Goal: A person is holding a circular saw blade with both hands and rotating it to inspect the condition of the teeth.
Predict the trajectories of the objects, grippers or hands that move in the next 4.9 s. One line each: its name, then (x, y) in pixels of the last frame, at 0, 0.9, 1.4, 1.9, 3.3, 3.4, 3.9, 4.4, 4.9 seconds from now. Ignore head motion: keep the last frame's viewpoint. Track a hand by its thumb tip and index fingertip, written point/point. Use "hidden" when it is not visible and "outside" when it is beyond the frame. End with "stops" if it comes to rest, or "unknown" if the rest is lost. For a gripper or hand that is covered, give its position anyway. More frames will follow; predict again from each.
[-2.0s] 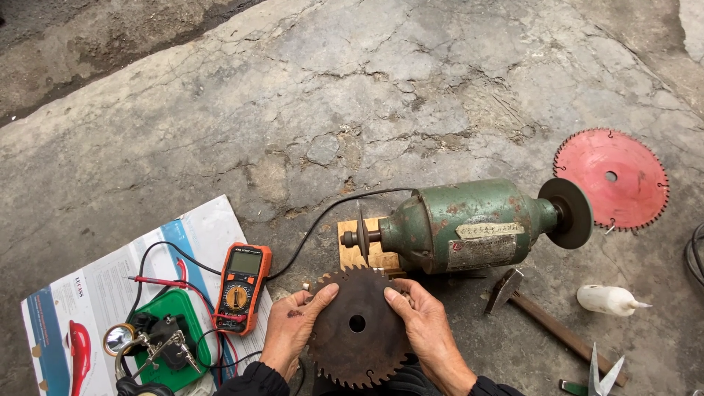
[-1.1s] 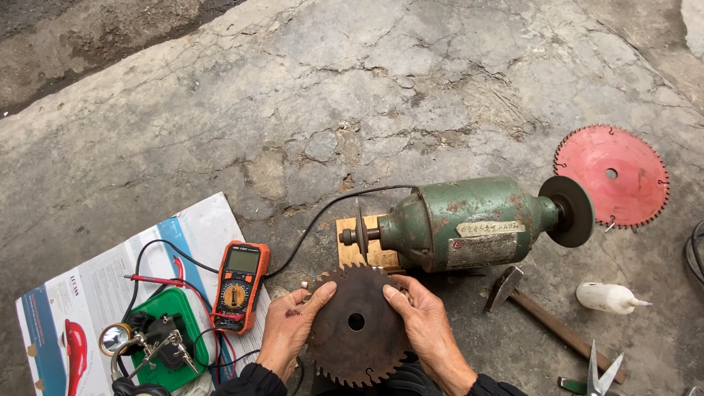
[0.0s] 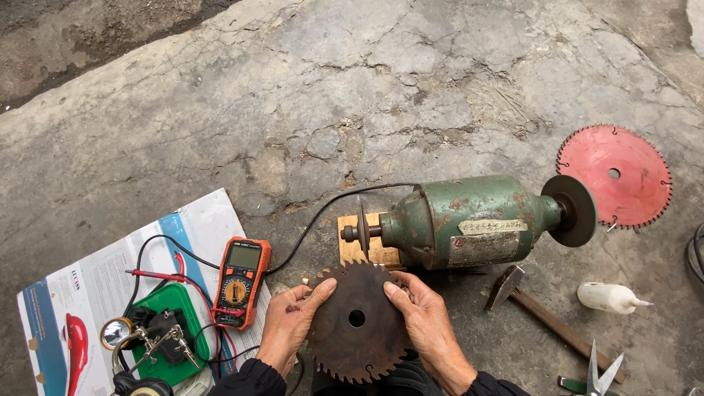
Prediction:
dark rusty circular saw blade: (356, 319) (385, 354) (384, 358) (384, 363) (374, 350) (374, 351) (373, 350) (372, 350) (362, 347)
left hand: (333, 283)/(326, 286) (361, 360)/(376, 342) (354, 355)/(365, 340) (348, 356)/(360, 342) (314, 320)/(322, 320) (314, 321)/(324, 320) (314, 318)/(326, 319) (317, 316)/(328, 316) (324, 307)/(332, 306)
right hand: (387, 285)/(380, 274) (402, 305)/(390, 295) (397, 313)/(381, 305) (396, 314)/(380, 307) (411, 309)/(411, 317) (411, 309)/(411, 316) (410, 309)/(411, 321) (409, 309)/(412, 323) (398, 309)/(394, 316)

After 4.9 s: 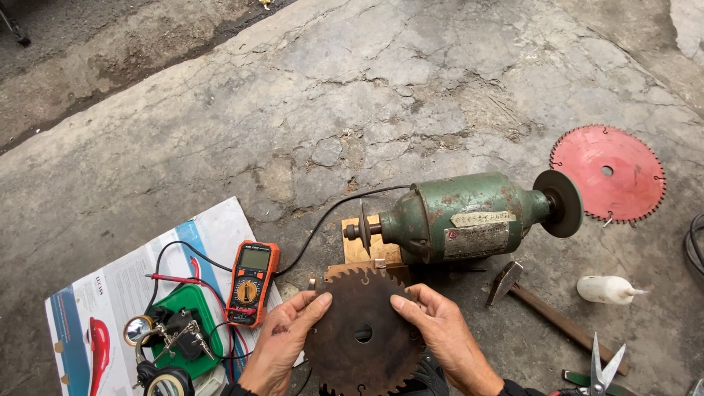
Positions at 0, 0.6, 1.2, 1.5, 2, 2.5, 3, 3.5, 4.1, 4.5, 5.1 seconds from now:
dark rusty circular saw blade: (363, 333) (357, 320) (357, 316) (357, 314) (357, 313) (358, 312) (358, 313) (359, 312) (359, 312) (361, 323) (362, 317)
left hand: (327, 296)/(335, 296) (334, 286)/(326, 294) (337, 282)/(328, 284) (337, 280)/(329, 282) (337, 279)/(324, 288) (336, 279)/(325, 288) (336, 279)/(323, 289) (337, 278)/(328, 283) (338, 279)/(329, 283) (340, 289)/(330, 295) (339, 282)/(332, 288)
right hand: (396, 297)/(393, 305) (385, 289)/(386, 301) (385, 286)/(380, 293) (385, 285)/(379, 290) (385, 283)/(379, 290) (385, 283)/(377, 287) (385, 283)/(379, 289) (386, 281)/(378, 287) (386, 283)/(377, 287) (390, 295)/(383, 300) (390, 287)/(383, 293)

